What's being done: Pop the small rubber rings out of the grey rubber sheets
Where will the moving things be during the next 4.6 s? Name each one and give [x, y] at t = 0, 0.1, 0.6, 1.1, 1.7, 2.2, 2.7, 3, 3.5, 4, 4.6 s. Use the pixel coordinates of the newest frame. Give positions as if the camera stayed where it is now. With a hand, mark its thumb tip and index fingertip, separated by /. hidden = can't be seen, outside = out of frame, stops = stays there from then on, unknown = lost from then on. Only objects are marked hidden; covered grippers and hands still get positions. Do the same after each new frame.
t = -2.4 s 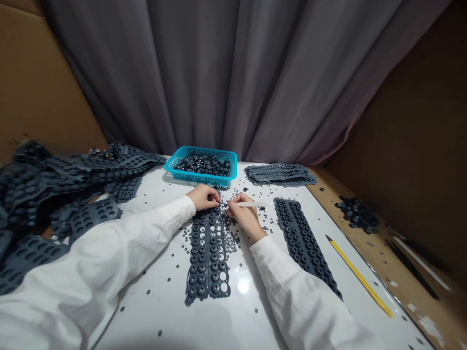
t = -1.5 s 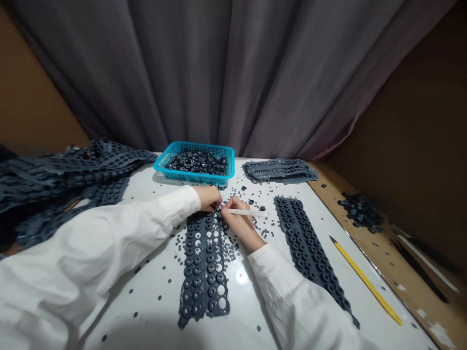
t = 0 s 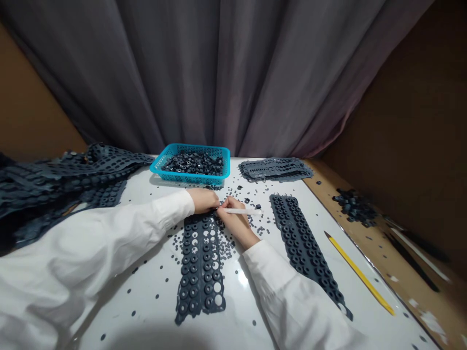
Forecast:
white stick tool: [240, 211] [240, 211] [239, 211] [239, 213] [240, 211] [257, 203] [252, 205] [250, 207] [242, 214] [238, 217] [238, 217]
grey rubber sheet: [201, 259] [201, 258] [202, 250] [202, 250] [202, 250] [202, 250] [201, 243] [195, 276] [195, 283] [195, 283] [196, 278]
small rubber ring: hidden hidden hidden [207, 206] [195, 172] hidden hidden hidden hidden hidden hidden
left hand: [211, 209]/[213, 212] [212, 207]/[213, 211] [205, 192]/[204, 190] [207, 202]/[213, 209] [203, 160]/[206, 160] [214, 179]/[217, 178] [200, 305]/[206, 311] outside [207, 224]/[213, 220] [208, 225]/[210, 224] [205, 209]/[205, 209]
right hand: [222, 209]/[224, 212] [222, 208]/[224, 212] [222, 209]/[224, 212] [221, 209]/[223, 212] [221, 208]/[223, 211] [231, 194]/[235, 199] [228, 198]/[231, 203] [224, 202]/[228, 207] [220, 213]/[224, 221] [219, 216]/[224, 224] [219, 217]/[225, 225]

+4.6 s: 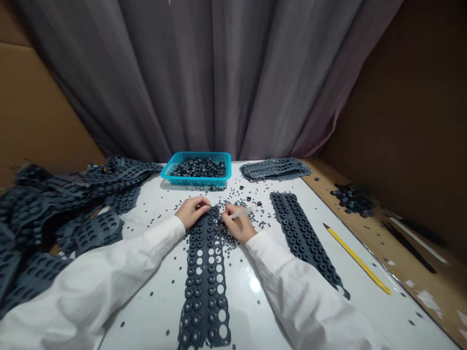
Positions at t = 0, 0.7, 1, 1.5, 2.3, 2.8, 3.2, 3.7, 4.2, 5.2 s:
few small rubber rings: hidden [206, 206] [195, 201] [196, 200] [197, 197] [199, 196] [201, 195] [204, 193] [211, 170] hidden
left hand: [210, 207]/[210, 207] [206, 198]/[211, 208] [201, 197]/[203, 195] [214, 215]/[218, 214] [204, 188]/[203, 193] [216, 208]/[218, 206] [217, 205]/[217, 206] [208, 186]/[209, 191] [215, 159]/[217, 168] [212, 206]/[217, 204]
right hand: [224, 213]/[229, 220] [225, 206]/[229, 213] [225, 206]/[228, 213] [225, 207]/[230, 214] [227, 202]/[229, 208] [225, 202]/[227, 208] [225, 204]/[228, 210] [225, 203]/[229, 210] [226, 202]/[229, 209] [220, 200]/[224, 206]

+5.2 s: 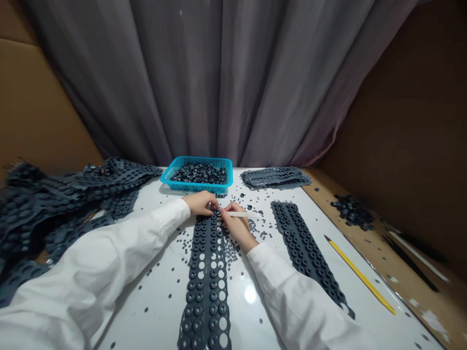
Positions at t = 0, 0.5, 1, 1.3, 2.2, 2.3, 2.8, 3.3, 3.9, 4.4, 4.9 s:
left hand: [212, 214]/[217, 212] [212, 212]/[214, 214] [211, 214]/[215, 214] [212, 215]/[216, 216] [209, 198]/[212, 199] [209, 199]/[213, 201] [203, 198]/[211, 198] [211, 218]/[219, 216] stops

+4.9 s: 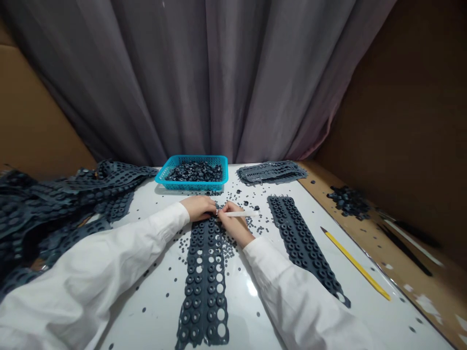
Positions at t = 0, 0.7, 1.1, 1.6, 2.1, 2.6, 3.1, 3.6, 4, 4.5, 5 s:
handful of small rubber rings: hidden hidden hidden hidden hidden hidden hidden [201, 196] [196, 207] hidden hidden
left hand: [210, 216]/[213, 216] [212, 212]/[212, 214] [212, 210]/[213, 210] [211, 209]/[214, 207] [209, 221]/[215, 217] [213, 220]/[213, 220] [203, 197]/[205, 197] [201, 192]/[207, 199] [201, 198]/[205, 200] [211, 225]/[215, 223] [215, 220]/[214, 223]

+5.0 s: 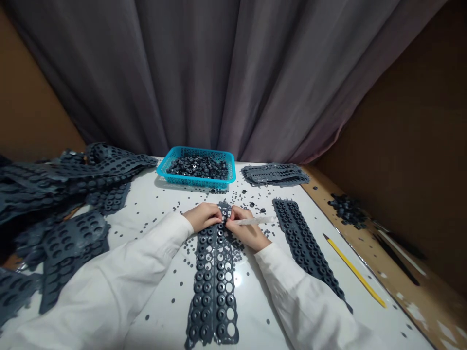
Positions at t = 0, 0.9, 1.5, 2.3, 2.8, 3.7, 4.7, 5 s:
white stick tool: [252, 221] [254, 221] [253, 220] [256, 217] [253, 222] [260, 217] [261, 230] [260, 229]
left hand: [222, 221]/[221, 224] [221, 225]/[224, 224] [222, 221]/[224, 224] [215, 199]/[213, 207] [219, 229]/[223, 228] [214, 206]/[216, 204] [225, 235]/[226, 234] [224, 215]/[222, 216]
right hand: [229, 221]/[233, 223] [231, 220]/[235, 222] [230, 221]/[234, 223] [232, 223]/[236, 224] [230, 225]/[234, 227] [235, 223]/[240, 226] [235, 228]/[240, 231] [235, 229]/[241, 231]

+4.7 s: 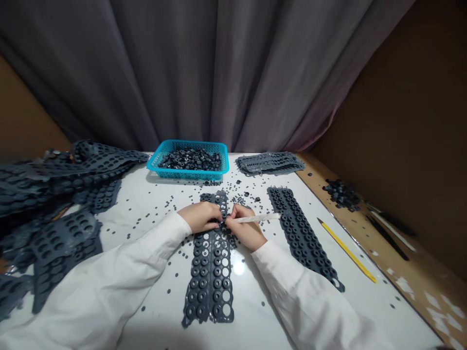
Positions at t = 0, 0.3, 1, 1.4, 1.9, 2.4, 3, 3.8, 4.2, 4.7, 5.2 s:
handful of small rubber rings: hidden hidden hidden hidden hidden hidden [213, 156] [215, 157] [221, 180] [219, 191] hidden
left hand: [219, 226]/[221, 225] [217, 206]/[216, 208] [217, 220]/[224, 224] [221, 227]/[220, 229] [208, 181]/[205, 183] unknown

